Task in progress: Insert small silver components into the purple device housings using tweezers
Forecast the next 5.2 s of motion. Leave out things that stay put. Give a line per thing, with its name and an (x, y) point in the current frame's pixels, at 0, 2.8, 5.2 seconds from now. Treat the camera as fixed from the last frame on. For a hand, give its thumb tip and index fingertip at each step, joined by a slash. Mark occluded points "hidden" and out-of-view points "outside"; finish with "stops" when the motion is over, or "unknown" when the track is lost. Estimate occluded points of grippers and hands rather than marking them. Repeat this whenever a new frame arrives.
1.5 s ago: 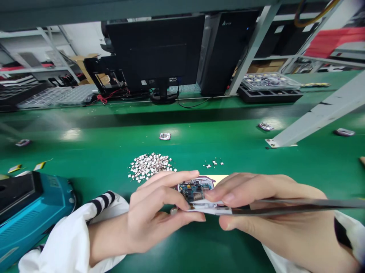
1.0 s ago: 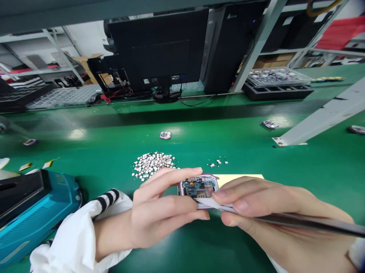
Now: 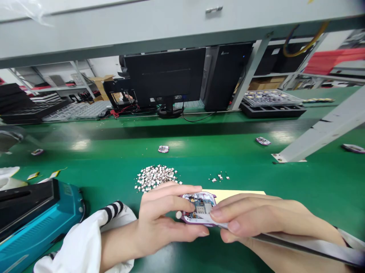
metal tweezers with yellow end: (279, 241) (284, 211) hidden
purple device housing: (198, 207) (136, 150) (136, 150)
purple device housing: (164, 149) (158, 148) (215, 207)
left hand: (213, 237)/(196, 215) (160, 153)/(157, 136) (215, 232)/(212, 229)
right hand: (260, 241)/(232, 238) (240, 206)/(253, 205) unknown

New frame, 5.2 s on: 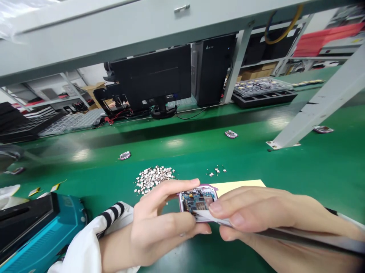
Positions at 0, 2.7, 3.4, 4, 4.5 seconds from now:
metal tweezers with yellow end: hidden (280, 162) (218, 133) (221, 133) (279, 153)
purple device housing: (198, 202) (153, 145) (148, 150) stops
purple device housing: (231, 134) (231, 134) (214, 140) (207, 142) (208, 183)
left hand: (203, 225)/(200, 224) (156, 150)/(152, 148) (188, 142)/(194, 126) (204, 150)/(205, 134) (210, 195)/(203, 157)

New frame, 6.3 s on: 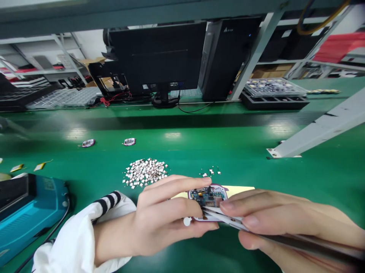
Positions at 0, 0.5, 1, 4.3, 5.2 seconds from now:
metal tweezers with yellow end: hidden hidden (293, 243) hidden (236, 197)
purple device housing: (208, 202) (208, 205) (208, 204) (166, 136) (150, 134)
purple device housing: (318, 144) (318, 144) (318, 144) (318, 144) (252, 137)
left hand: (215, 226)/(202, 217) (217, 231)/(202, 221) (213, 230)/(202, 222) (167, 138)/(166, 134) (252, 141)/(247, 138)

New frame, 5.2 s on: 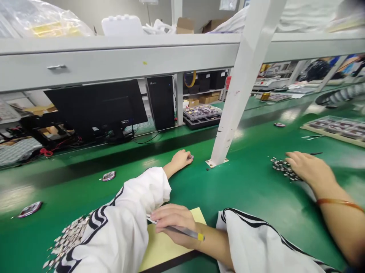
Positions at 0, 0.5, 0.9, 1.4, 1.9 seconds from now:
metal tweezers with yellow end: (176, 228) (171, 244) (169, 234) (155, 258) hidden
purple device housing: (191, 157) (177, 159) (163, 160) outside (67, 265)
left hand: (193, 160)/(190, 158) (177, 162)/(188, 159) (165, 165)/(167, 154) (115, 260)/(113, 218) (111, 267)/(107, 269)
right hand: (300, 166)/(290, 161) (156, 241)/(150, 242) (154, 236)/(150, 235) (125, 263)/(114, 264) unknown

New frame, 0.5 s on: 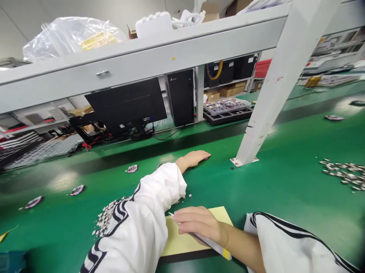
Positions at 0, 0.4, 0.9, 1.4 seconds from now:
metal tweezers with yellow end: (200, 237) (197, 227) (195, 245) hidden
purple device housing: (201, 154) (187, 155) (114, 242) (123, 235)
left hand: (198, 159)/(210, 156) (187, 160)/(189, 149) (152, 240)/(149, 204) (150, 245)/(147, 246)
right hand: (184, 231)/(178, 231) (181, 226)/(179, 224) (164, 244)/(157, 243) unknown

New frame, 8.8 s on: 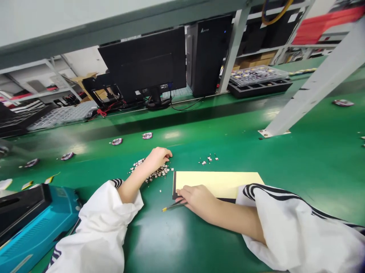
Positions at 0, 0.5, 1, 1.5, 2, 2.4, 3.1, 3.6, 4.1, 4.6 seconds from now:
metal tweezers with yellow end: (176, 204) (174, 202) (177, 198) (179, 198) (179, 202) (177, 204) (179, 194) (201, 163) (202, 159) (198, 161)
yellow backing sheet with black foam strips: (218, 185) (218, 185) (219, 184) (217, 185) (217, 183) (215, 180) (216, 181) (213, 179) (211, 181) (216, 184)
left hand: (167, 158)/(172, 159) (169, 155)/(172, 153) (183, 173)/(183, 171) (184, 179)/(188, 178) (177, 186)/(186, 187) (176, 190)/(186, 187) (180, 194)/(184, 190) (181, 181)/(186, 184) (186, 188)/(187, 185) (183, 179)/(187, 178)
right hand: (183, 200)/(179, 197) (182, 203)/(178, 196) (182, 200)/(178, 195) (181, 199)/(178, 193) (184, 201)/(178, 194) (184, 200)/(177, 194) (182, 196)/(180, 197) (193, 174)/(195, 178) (194, 167)/(197, 170) (194, 170)/(197, 173)

